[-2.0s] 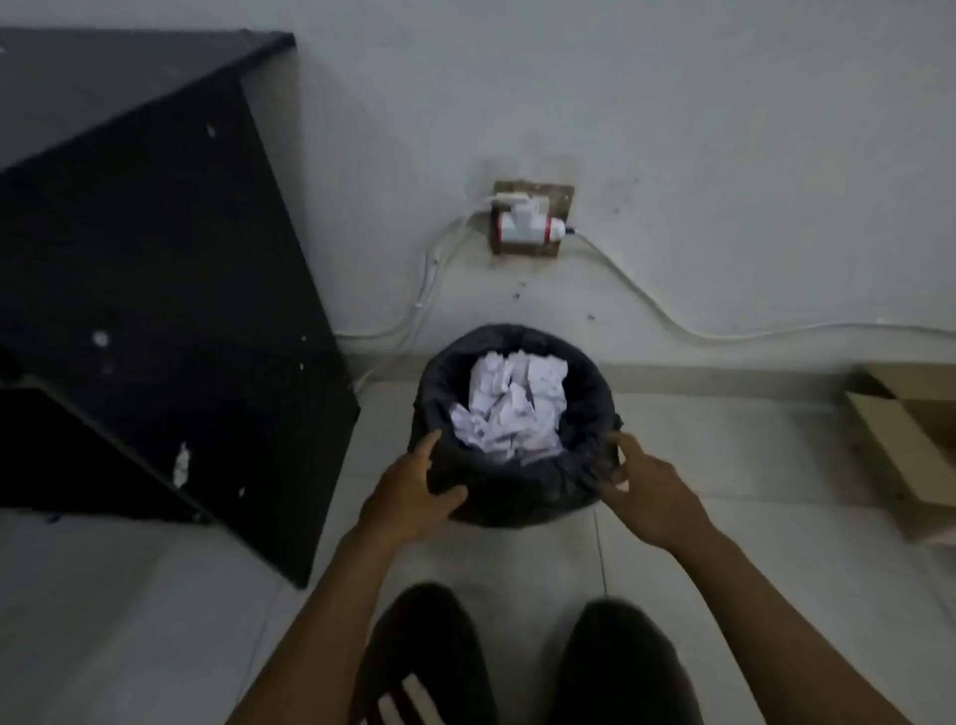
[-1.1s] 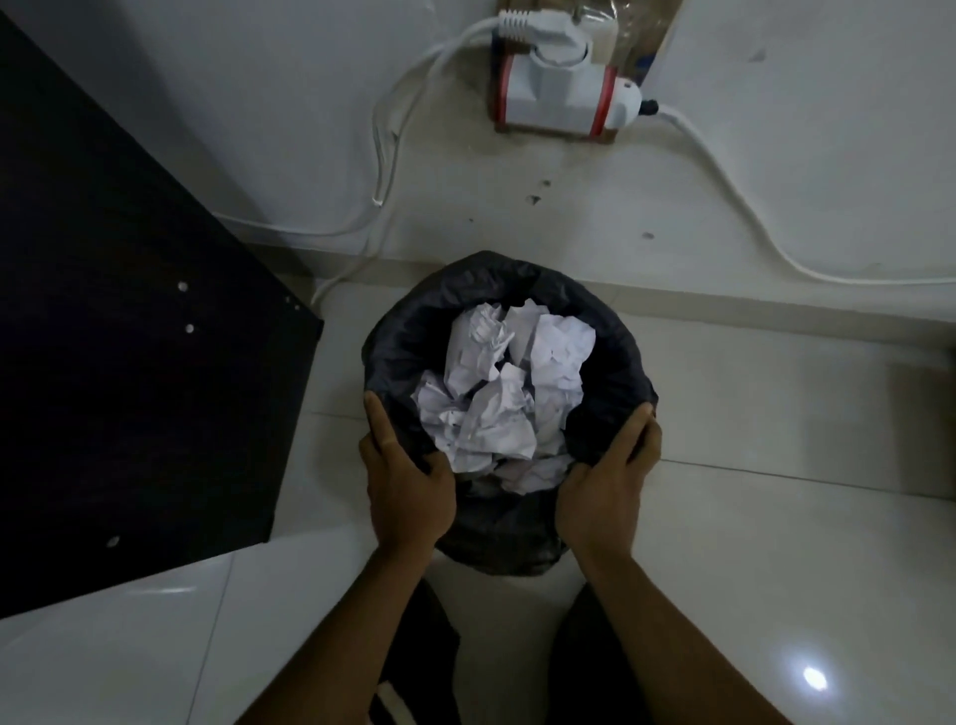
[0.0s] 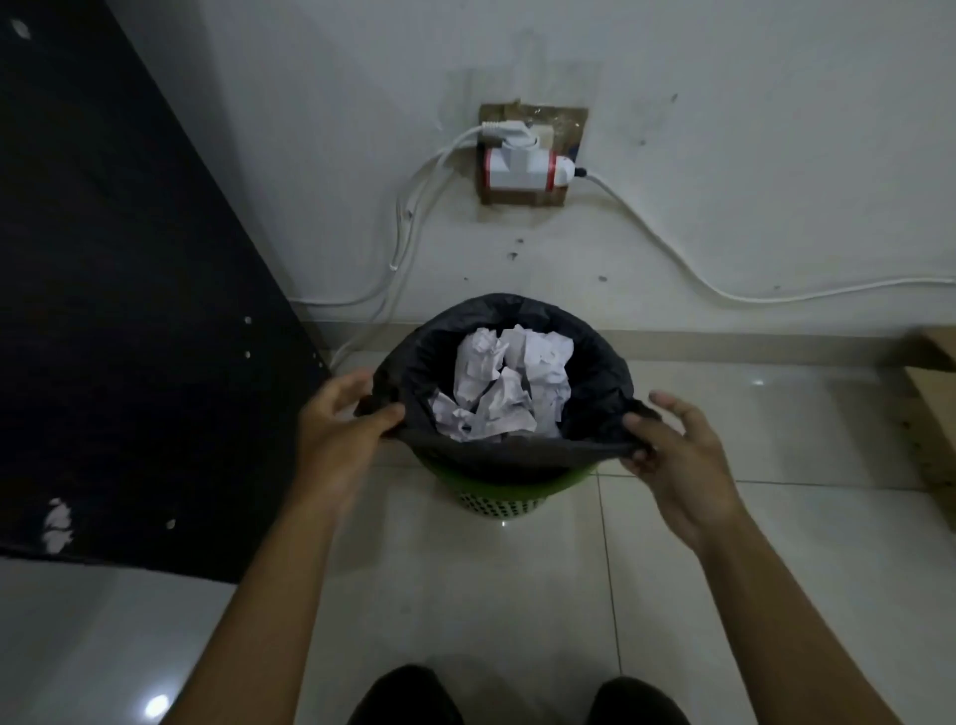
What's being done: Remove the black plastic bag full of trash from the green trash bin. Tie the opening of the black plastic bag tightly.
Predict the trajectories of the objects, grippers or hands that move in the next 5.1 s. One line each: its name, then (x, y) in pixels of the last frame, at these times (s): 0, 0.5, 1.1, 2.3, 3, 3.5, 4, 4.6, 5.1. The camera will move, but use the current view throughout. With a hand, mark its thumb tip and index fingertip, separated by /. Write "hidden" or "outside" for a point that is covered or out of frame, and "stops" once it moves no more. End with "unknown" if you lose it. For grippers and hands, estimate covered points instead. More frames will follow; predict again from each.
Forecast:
black plastic trash bag: (508, 389) (507, 395) (506, 386) (523, 418) (500, 348) (491, 288) outside (489, 673) (484, 641)
left hand: (402, 406)/(380, 374) (366, 346)/(376, 385) (466, 320)/(472, 292) (494, 313)/(489, 305) (415, 358)/(388, 338) (319, 332)/(325, 330) (501, 719)/(448, 537) (424, 618)/(435, 597) (299, 575)/(331, 576)
right hand: (626, 420)/(645, 395) (639, 354)/(633, 391) (566, 306)/(551, 283) (532, 353)/(510, 339) (570, 311)/(530, 295) (600, 196)/(559, 142) (552, 559)/(501, 562) (499, 624)/(487, 538) (650, 535)/(666, 542)

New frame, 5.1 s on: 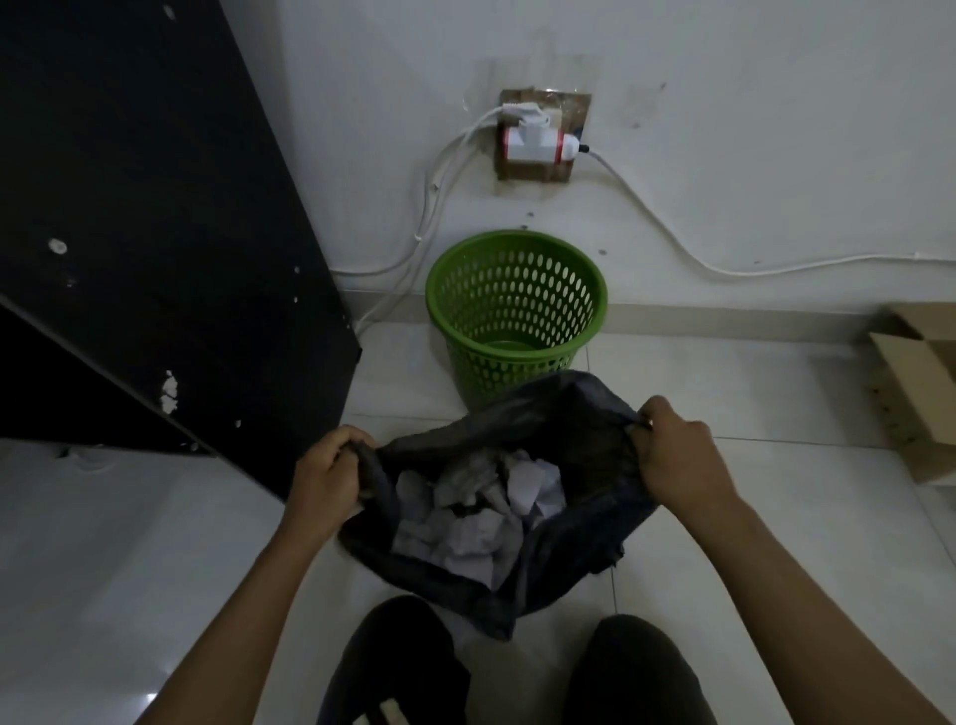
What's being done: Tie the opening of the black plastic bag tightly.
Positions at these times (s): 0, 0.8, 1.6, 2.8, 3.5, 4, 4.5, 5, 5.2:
black plastic trash bag: (500, 501) (493, 515) (499, 502) (492, 502) (497, 503) (493, 500) (503, 485) (502, 494) (506, 482)
left hand: (349, 456)/(376, 453) (378, 432)/(368, 455) (435, 406)/(447, 391) (452, 438)/(454, 441) (490, 448)/(478, 448) (469, 440)/(456, 452) (413, 462)/(408, 479) (416, 469)/(442, 471) (439, 454)/(442, 446)
right hand: (636, 423)/(649, 431) (621, 404)/(624, 409) (565, 392)/(556, 390) (484, 423)/(473, 434) (501, 431)/(488, 430) (518, 425)/(527, 406) (578, 442)/(578, 436) (555, 481)/(549, 478) (552, 449)/(554, 456)

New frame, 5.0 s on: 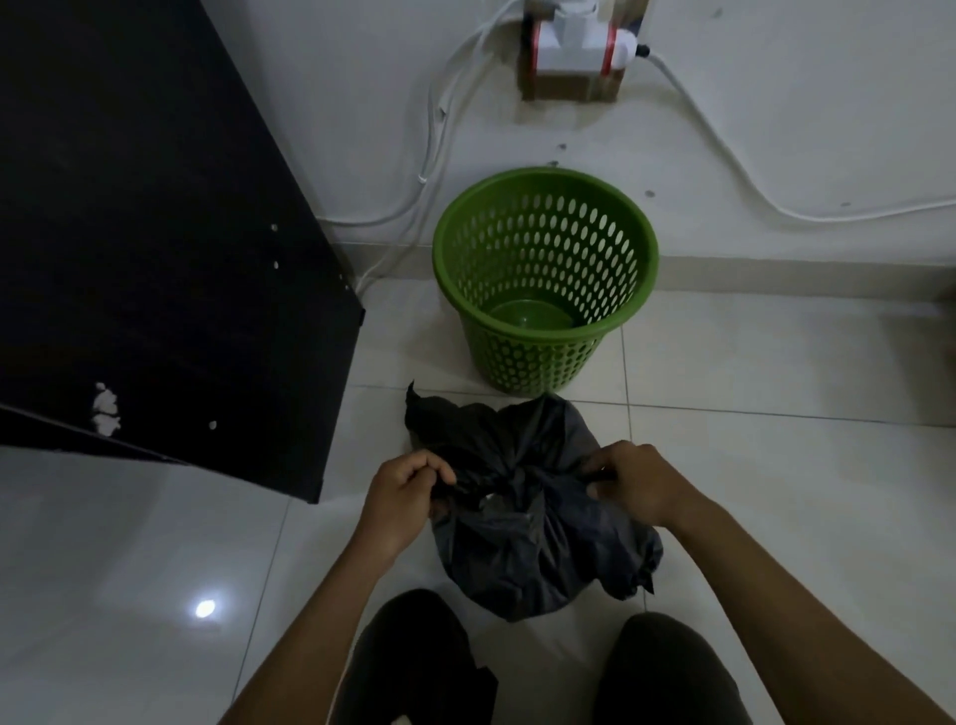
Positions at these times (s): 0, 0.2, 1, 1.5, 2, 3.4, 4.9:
black plastic trash bag: (526, 505) (531, 500) (532, 521) (536, 517) (545, 511) (544, 509) (543, 495)
left hand: (424, 477)/(454, 484) (451, 465)/(454, 458) (476, 469)/(489, 468) (509, 502)/(508, 484) (535, 463)/(530, 401) (519, 455)/(522, 437) (479, 457)/(475, 472)
right hand: (588, 487)/(581, 481) (586, 455)/(589, 466) (537, 471)/(545, 452) (529, 459)/(540, 464) (583, 439)/(574, 434) (548, 447)/(553, 469) (607, 444)/(583, 437)

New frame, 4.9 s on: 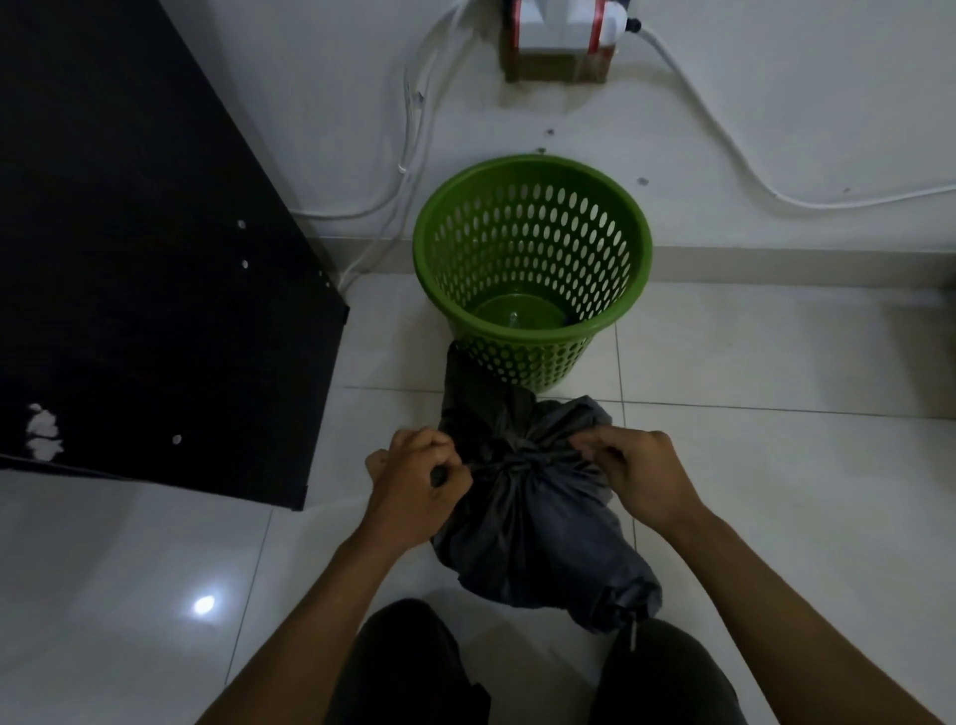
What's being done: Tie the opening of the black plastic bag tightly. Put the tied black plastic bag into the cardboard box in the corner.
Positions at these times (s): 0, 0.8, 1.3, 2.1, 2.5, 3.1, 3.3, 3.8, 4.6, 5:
black plastic trash bag: (532, 505) (545, 488) (512, 490) outside hidden hidden hidden hidden hidden hidden
left hand: (464, 466)/(461, 481) (528, 469)/(488, 365) (506, 478)/(460, 415) outside/(465, 702) unknown
right hand: (599, 449)/(574, 442) (573, 528)/(656, 473) (549, 480)/(592, 416) (572, 707)/(604, 567) unknown

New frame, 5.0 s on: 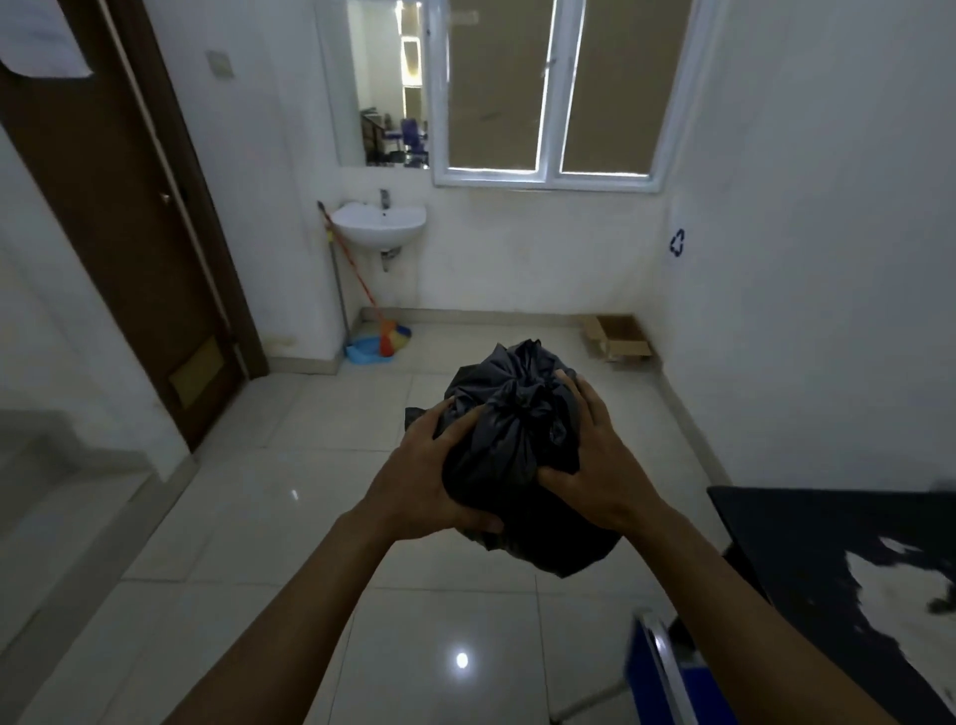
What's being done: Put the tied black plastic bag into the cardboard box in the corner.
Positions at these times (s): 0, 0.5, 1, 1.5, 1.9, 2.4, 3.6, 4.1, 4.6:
black plastic trash bag: (520, 451) (492, 314) (520, 251) (532, 217) (566, 205) (584, 196) (619, 314) (616, 330) (616, 327)
left hand: (503, 525)/(481, 397) (474, 345)/(475, 279) (509, 271)/(506, 228) (525, 231)/(521, 199) (557, 213)/(561, 188) (576, 202)/(579, 182) (607, 313)/(623, 305) (602, 328)/(617, 324) (599, 325)/(620, 320)
right hand: (527, 468)/(562, 368) (494, 319)/(524, 269) (522, 249)/(542, 216) (535, 219)/(550, 192) (567, 204)/(585, 183) (584, 196)/(599, 181) (618, 309)/(636, 307) (612, 329)/(629, 327) (603, 329)/(623, 326)

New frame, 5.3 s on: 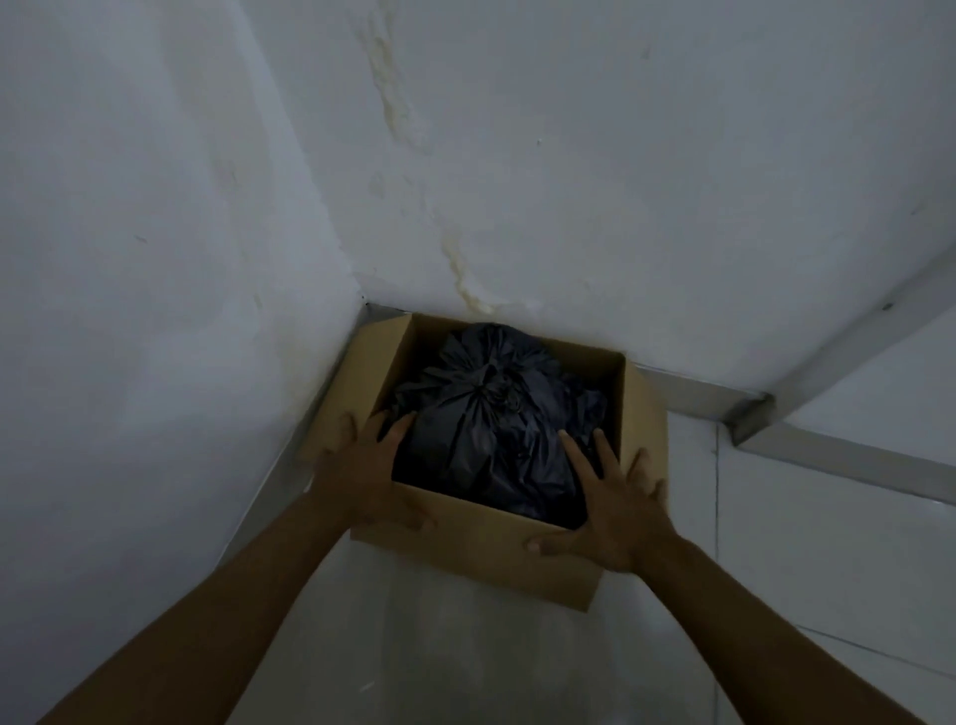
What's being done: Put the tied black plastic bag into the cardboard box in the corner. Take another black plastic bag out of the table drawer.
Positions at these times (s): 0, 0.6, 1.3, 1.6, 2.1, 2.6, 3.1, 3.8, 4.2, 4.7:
black plastic trash bag: (496, 419) (501, 426) (528, 422) (528, 422) (528, 422) (528, 422) hidden hidden hidden hidden
left hand: (433, 528)/(407, 406) (488, 450)/(475, 379) (539, 376)/(490, 228) unknown
right hand: (524, 547)/(566, 430) (511, 469)/(529, 392) (620, 373)/(651, 262) unknown

